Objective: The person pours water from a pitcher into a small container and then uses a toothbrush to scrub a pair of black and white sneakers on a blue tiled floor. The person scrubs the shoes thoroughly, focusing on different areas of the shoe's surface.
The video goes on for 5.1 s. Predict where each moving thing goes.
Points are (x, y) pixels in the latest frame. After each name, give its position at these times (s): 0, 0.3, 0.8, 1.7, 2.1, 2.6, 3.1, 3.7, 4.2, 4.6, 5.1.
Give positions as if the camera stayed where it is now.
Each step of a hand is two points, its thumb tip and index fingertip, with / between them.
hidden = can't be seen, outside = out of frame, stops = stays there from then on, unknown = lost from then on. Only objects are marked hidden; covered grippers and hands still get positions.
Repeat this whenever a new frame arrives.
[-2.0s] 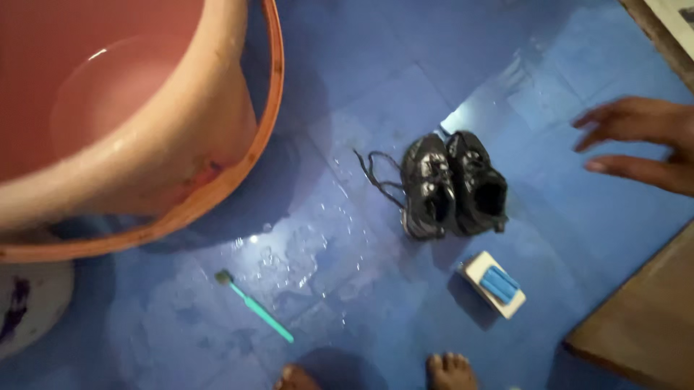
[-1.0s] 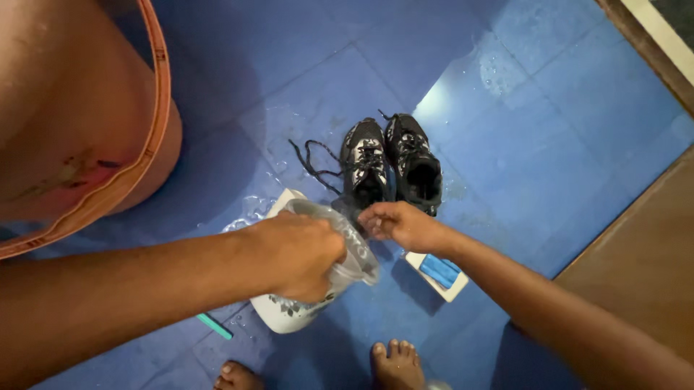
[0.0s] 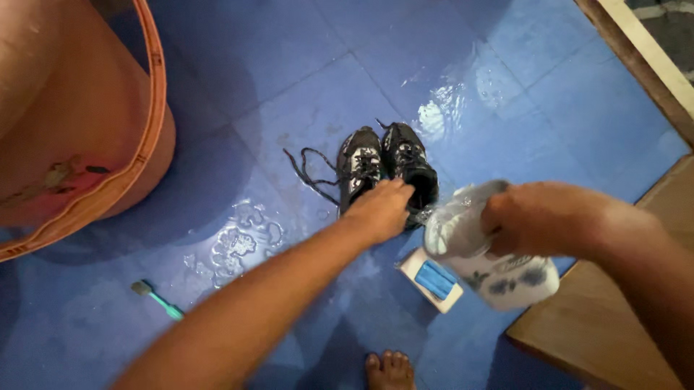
white floral plastic mug: (490, 249) (502, 249) (492, 239) outside (171, 101) outside outside (346, 140) (274, 202) (219, 205) (230, 204)
teal toothbrush: (170, 310) (170, 310) (170, 310) (170, 310) (170, 310) (170, 310) (170, 310) (170, 310) (170, 310) (173, 321) (147, 257)
large pink-orange bucket: (74, 119) (74, 119) (74, 119) (31, 140) (52, 110) outside outside outside stops
left hand: (404, 218)/(412, 195) (415, 222)/(426, 191) (178, 114)/(210, 85) (100, 252)/(93, 201) (129, 292)/(134, 236) (61, 268)/(74, 200) outside (43, 235)/(42, 197) (193, 264)/(171, 258) (185, 303)/(166, 326) (138, 261)/(169, 270)
right hand: (494, 252)/(493, 249) (529, 259)/(535, 263) (453, 210)/(466, 182) (79, 98)/(72, 82) (153, 167)/(139, 159) outside outside (378, 203)/(380, 189) (315, 246)/(310, 241) (256, 240)/(251, 237) (198, 254)/(203, 239)

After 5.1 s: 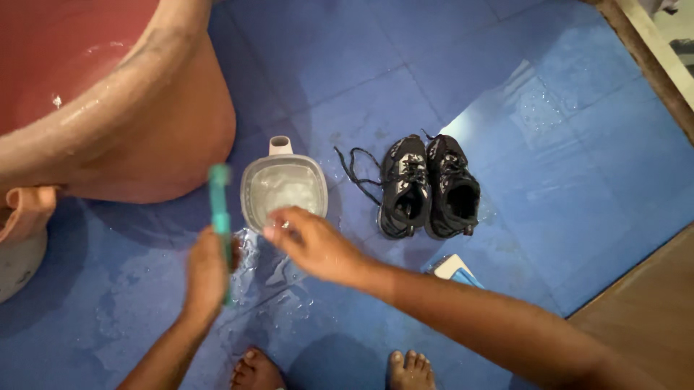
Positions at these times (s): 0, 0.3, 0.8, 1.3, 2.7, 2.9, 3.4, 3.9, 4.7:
teal toothbrush: (222, 230) (371, 193) (500, 310) (506, 320) (545, 256) (552, 250) (562, 245) (479, 198) (376, 229)
blue soap bar: (466, 278) (466, 278) (466, 278) (466, 278) (546, 261) (545, 254) (548, 249) (521, 241) (521, 241)
white rectangular scrub brush: (457, 273) (457, 273) (457, 273) (499, 288) (509, 264) (510, 259) (524, 252) (518, 248) (518, 248)
left hand: (215, 232)/(235, 244) (309, 218)/(314, 214) (391, 250)/(403, 237) (459, 295)/(474, 274) (470, 282)/(477, 241) (472, 277)/(476, 245) (490, 255)/(495, 232) (353, 195)/(349, 188) (314, 190)/(317, 188)
right hand: (273, 231)/(275, 221) (342, 172)/(347, 177) (494, 311)/(497, 303) (498, 331)/(504, 323) (526, 283)/(551, 246) (536, 276)/(549, 248) (544, 266)/(554, 244) (452, 200)/(453, 190) (355, 191)/(345, 191)

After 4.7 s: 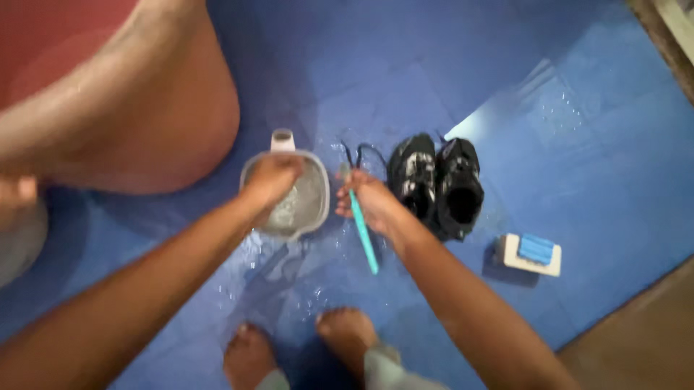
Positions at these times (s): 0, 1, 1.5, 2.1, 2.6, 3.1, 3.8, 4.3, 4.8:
teal toothbrush: (359, 219) (360, 208) (359, 204) (344, 199) (331, 212) (338, 209) (330, 142) (345, 139) (342, 176)
left hand: (300, 169)/(306, 167) (293, 166)/(301, 175) (305, 134)/(317, 137) (269, 177)/(274, 164) (328, 159)/(339, 161) (284, 162)/(302, 170) (282, 161)/(289, 167) (269, 157)/(268, 136) (256, 143)/(256, 118)
right hand: (347, 174)/(337, 173) (339, 152)/(333, 169) (331, 156)/(325, 159) (331, 145)/(324, 150) (323, 155)/(314, 157) (325, 160)/(312, 161) (320, 136)/(321, 128) (345, 152)/(334, 127) (283, 185)/(283, 179)

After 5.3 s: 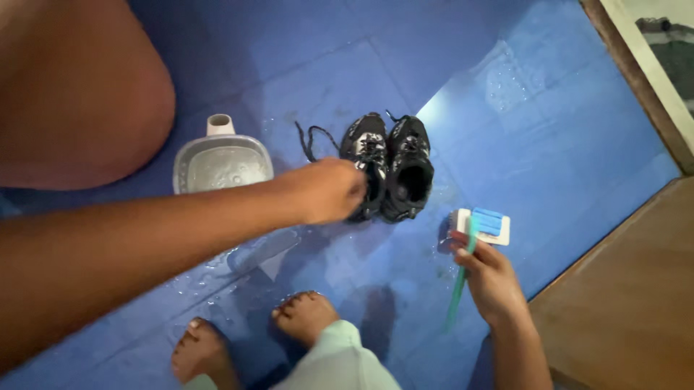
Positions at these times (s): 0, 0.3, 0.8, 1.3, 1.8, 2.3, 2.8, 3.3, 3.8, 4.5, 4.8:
teal toothbrush: (463, 269) (487, 306) (467, 286) (487, 248) (488, 242) (450, 203) (456, 185) (492, 239) (503, 245) (493, 241) (505, 243)
black and white sneaker: (408, 169) (408, 169) (410, 159) (419, 185) (418, 184) (416, 186) stops
left hand: (354, 194)/(355, 196) (414, 217)/(423, 205) (441, 188)/(420, 189) (422, 200)/(409, 201) (415, 196)/(406, 197) (411, 183)/(392, 194) stops
right hand: (461, 254)/(454, 240) (488, 269)/(477, 270) (462, 287)/(470, 281) (486, 260)/(489, 249) (484, 251)/(493, 235) (446, 215)/(456, 198) (451, 210)/(459, 191) (493, 254)/(505, 235) (494, 258)/(501, 240) (492, 259)/(500, 240) (500, 257)/(508, 240)

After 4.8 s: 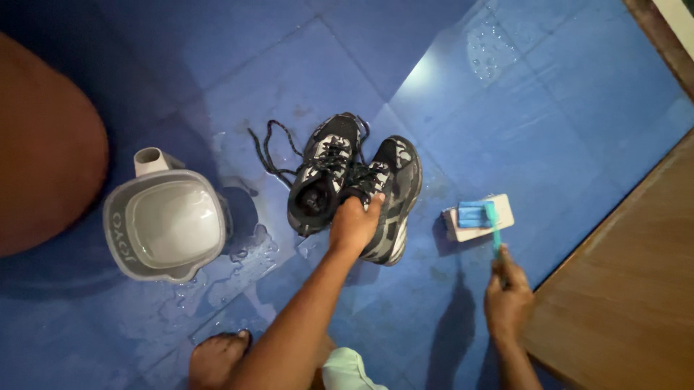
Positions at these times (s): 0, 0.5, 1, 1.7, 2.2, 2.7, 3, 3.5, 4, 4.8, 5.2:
teal toothbrush: (498, 247) (425, 200) (418, 226) (417, 205) (406, 229) (412, 261) (419, 211) (436, 243) (426, 304) (409, 271) (408, 220)
left hand: (382, 196)/(364, 210) (377, 195)/(361, 206) (376, 195)/(359, 205) (380, 196)/(375, 198) (379, 192)/(374, 195) (378, 189)/(374, 194) (377, 193)/(376, 195) (381, 195)/(370, 202) (380, 198)/(375, 194) (379, 198)/(370, 197) (378, 198)/(371, 200)
right hand: (494, 263)/(502, 244) (424, 234)/(430, 210) (421, 252)/(423, 227) (418, 235)/(419, 209) (413, 259)/(412, 234) (414, 276)/(415, 250) (421, 239)/(424, 212) (431, 266)/(439, 242) (421, 315)/(424, 293) (407, 294)/(410, 270) (413, 248)/(413, 224)

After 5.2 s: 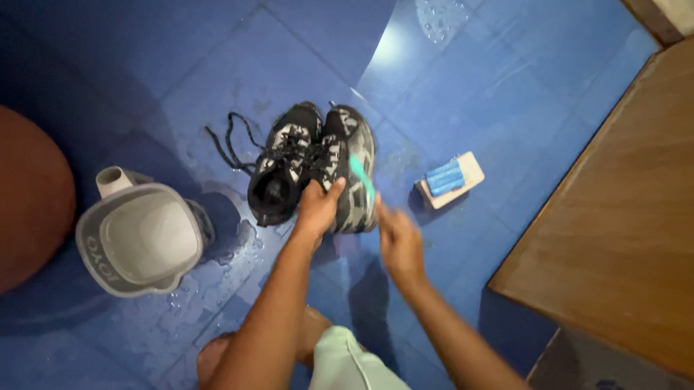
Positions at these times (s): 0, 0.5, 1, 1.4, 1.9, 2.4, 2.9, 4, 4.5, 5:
teal toothbrush: (374, 197) (374, 225) (447, 213) (463, 209) (379, 238) (367, 234) (373, 205) (378, 221) (395, 229) (388, 256)
left hand: (341, 181)/(337, 184) (341, 183)/(334, 187) (345, 181)/(330, 185) (346, 180)/(329, 185) (344, 182)/(330, 195) (343, 181)/(331, 196) (339, 187)/(328, 196) (339, 186)/(333, 176) (335, 187)/(322, 183) (333, 187)/(318, 184)
right hand: (384, 223)/(379, 200) (383, 250)/(377, 226) (454, 232)/(459, 212) (462, 232)/(464, 210) (385, 262)/(382, 237) (376, 259)/(374, 241) (383, 236)/(378, 213) (386, 247)/(380, 222) (403, 248)/(398, 228) (395, 274)/(388, 253)

